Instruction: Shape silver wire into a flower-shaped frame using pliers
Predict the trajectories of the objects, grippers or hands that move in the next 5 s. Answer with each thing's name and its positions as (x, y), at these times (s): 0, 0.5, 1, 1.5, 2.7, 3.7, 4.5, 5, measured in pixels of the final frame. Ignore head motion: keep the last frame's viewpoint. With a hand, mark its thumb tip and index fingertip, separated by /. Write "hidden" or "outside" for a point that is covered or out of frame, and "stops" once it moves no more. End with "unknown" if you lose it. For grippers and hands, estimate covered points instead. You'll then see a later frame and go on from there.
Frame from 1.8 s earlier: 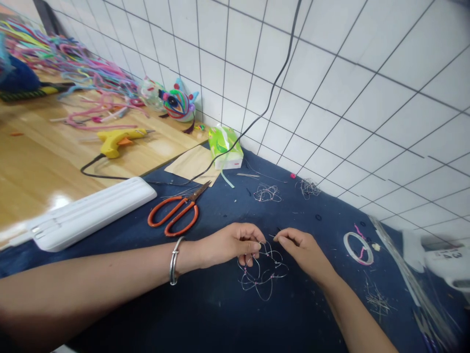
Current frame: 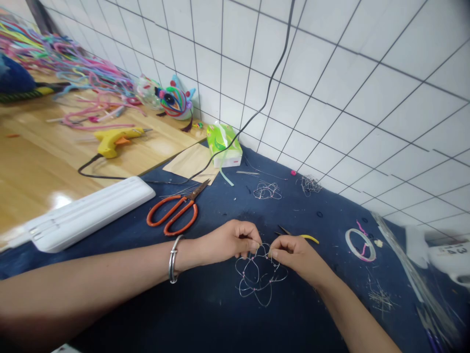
silver wire flower frame: (261, 274) (260, 274) (261, 273) (261, 270) (263, 256) (265, 244) (267, 231) (269, 234)
left hand: (260, 246)/(258, 249) (260, 247)/(261, 250) (259, 247)/(264, 252) (263, 255)/(260, 250) (266, 273)/(266, 220) (260, 240)/(261, 224) (259, 234)/(258, 210) (259, 238)/(259, 217)
right hand: (273, 252)/(272, 259) (273, 252)/(271, 259) (274, 250)/(274, 257) (274, 248)/(273, 255) (276, 243)/(274, 253) (284, 238)/(277, 244) (278, 251)/(276, 245) (287, 249)/(282, 245)

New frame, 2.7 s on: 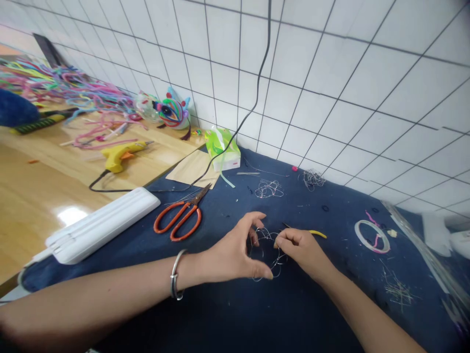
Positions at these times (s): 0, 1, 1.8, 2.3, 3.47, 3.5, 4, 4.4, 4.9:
silver wire flower frame: (266, 254) (268, 242) (268, 228) (270, 231) (274, 236) (273, 236) (271, 234) (271, 233) (267, 239)
left hand: (269, 270)/(266, 218) (263, 238)/(262, 222) (259, 232)/(257, 208) (260, 236)/(259, 215) (258, 230)/(259, 228) (258, 229)/(259, 228) (257, 226)/(257, 228) (258, 231)/(258, 229) (259, 231)/(257, 229)
right hand: (279, 240)/(278, 250) (287, 234)/(280, 241) (280, 248)/(278, 242) (289, 245)/(285, 241) (291, 238)/(288, 237) (291, 237)/(288, 236) (290, 235)/(286, 230) (290, 234)/(286, 226) (287, 234)/(284, 226)

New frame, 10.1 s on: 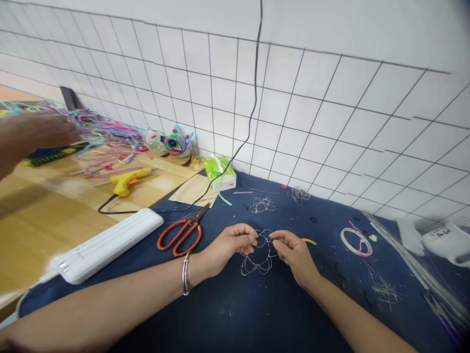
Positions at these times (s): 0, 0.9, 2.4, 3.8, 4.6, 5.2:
silver wire flower frame: (259, 252) (257, 254) (257, 264) (260, 254) (265, 251) (260, 252)
left hand: (255, 239)/(257, 237) (258, 238)/(256, 241) (264, 245)/(262, 245) (261, 240)/(261, 240) (258, 235)/(261, 231) (255, 235)/(257, 233)
right hand: (276, 241)/(272, 238) (275, 242)/(270, 240) (275, 246)/(271, 250) (277, 240)/(275, 250) (282, 235)/(283, 245) (277, 237)/(277, 245)

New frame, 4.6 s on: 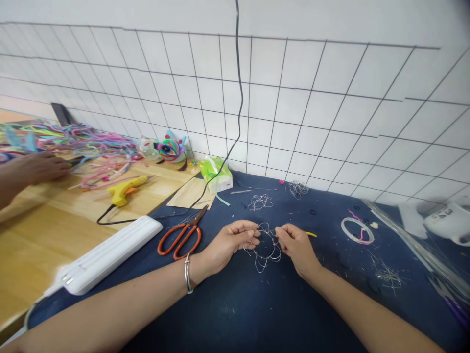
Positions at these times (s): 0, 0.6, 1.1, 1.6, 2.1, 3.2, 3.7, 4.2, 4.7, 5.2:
silver wire flower frame: (264, 247) (259, 248) (248, 249) (251, 246) (248, 247) (253, 249) (254, 251) (253, 251) (252, 250) (250, 248)
left hand: (255, 232)/(259, 228) (253, 232)/(255, 230) (246, 231)/(249, 230) (239, 243)/(246, 234) (242, 233)/(245, 232) (251, 236)/(252, 240) (252, 236)/(252, 241) (252, 236)/(252, 240) (251, 235)/(252, 240) (233, 252)/(253, 236)
right hand: (279, 230)/(281, 240) (274, 232)/(275, 240) (265, 240)/(271, 251) (269, 236)/(275, 247) (265, 240)/(273, 252) (268, 240)/(266, 240) (274, 253)/(259, 237) (266, 261)/(259, 240) (261, 255)/(260, 248) (260, 255)/(259, 248)

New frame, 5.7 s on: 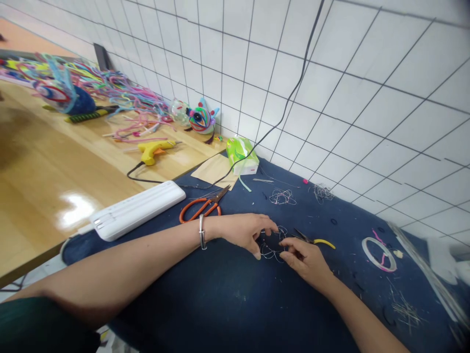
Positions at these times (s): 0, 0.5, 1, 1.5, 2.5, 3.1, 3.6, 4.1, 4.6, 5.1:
silver wire flower frame: (272, 243) (274, 246) (275, 247) (275, 248) (274, 244) (275, 239) (278, 241) (278, 238) (280, 234) (282, 232)
left hand: (262, 259)/(281, 234) (269, 245)/(278, 236) (269, 246)/(280, 232) (270, 245)/(282, 231) (268, 239)/(278, 232) (269, 233)/(280, 233) (267, 237)/(278, 235) (270, 240)/(276, 240) (278, 234)/(272, 233) (275, 234)/(276, 227)
right hand: (282, 254)/(281, 246) (282, 263)/(280, 249) (284, 261)/(280, 252) (281, 254)/(280, 255) (285, 259)/(282, 258) (292, 260)/(281, 257) (295, 250)/(288, 247) (292, 249)/(289, 244) (292, 247)/(293, 240) (291, 245)/(294, 238)

